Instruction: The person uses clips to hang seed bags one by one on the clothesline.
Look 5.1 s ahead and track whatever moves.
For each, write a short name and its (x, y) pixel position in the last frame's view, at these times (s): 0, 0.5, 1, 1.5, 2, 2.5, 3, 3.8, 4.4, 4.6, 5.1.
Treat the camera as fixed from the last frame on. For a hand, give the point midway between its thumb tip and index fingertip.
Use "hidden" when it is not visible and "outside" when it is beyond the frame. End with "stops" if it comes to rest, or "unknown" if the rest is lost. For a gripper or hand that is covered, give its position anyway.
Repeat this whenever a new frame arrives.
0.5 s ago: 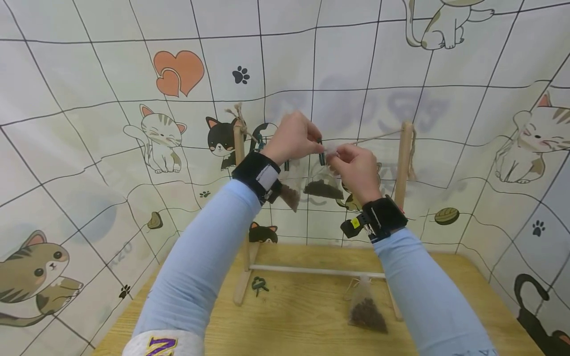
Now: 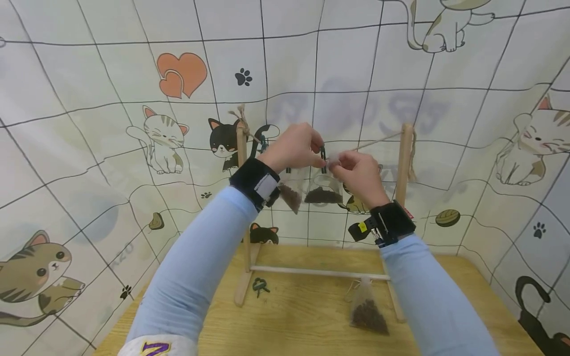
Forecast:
dark green clip: (260, 287) (260, 287) (260, 287) (260, 287) (260, 287) (260, 287) (260, 287) (260, 284) (263, 285) (268, 286) (290, 286)
left hand: (328, 156) (313, 161) (293, 193) (282, 233) (275, 261) (270, 269) (264, 275) (262, 297) (265, 297) (269, 294) (287, 288)
right hand: (336, 165) (358, 176) (384, 204) (385, 238) (378, 264) (360, 276) (319, 278) (296, 289) (300, 288) (303, 287) (307, 286)

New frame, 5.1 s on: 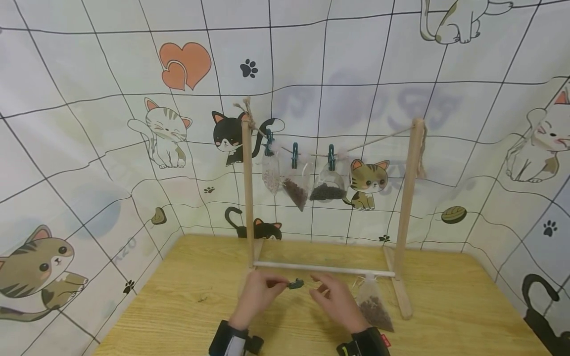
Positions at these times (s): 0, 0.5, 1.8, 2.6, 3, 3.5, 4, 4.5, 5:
dark green clip: (296, 284) (304, 287) (307, 285) (302, 279) (302, 278) (304, 281) (315, 285) (337, 267) (360, 206)
mesh bag of brown seeds: (374, 306) (374, 306) (374, 306) (374, 306) (367, 302) (367, 305) (371, 303) (384, 267) (390, 233)
left hand: (291, 284) (299, 285) (308, 281) (304, 275) (304, 275) (306, 278) (318, 283) (340, 264) (364, 201)
right hand: (312, 282) (310, 289) (318, 286) (380, 278) (377, 281) (375, 284) (378, 290) (390, 253) (394, 211)

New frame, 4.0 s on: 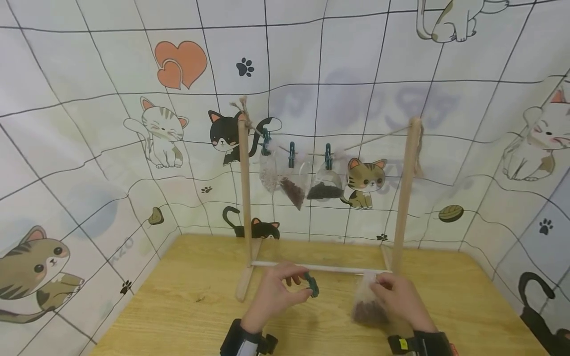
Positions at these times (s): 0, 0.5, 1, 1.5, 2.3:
dark green clip: (312, 285) (334, 266) (355, 205) (372, 141) (371, 142)
mesh bag of brown seeds: (368, 303) (377, 266) (381, 231) (386, 202) (384, 180)
left hand: (315, 282) (337, 264) (361, 200) (375, 127) (375, 126)
right hand: (376, 288) (387, 252) (391, 210) (397, 178) (391, 152)

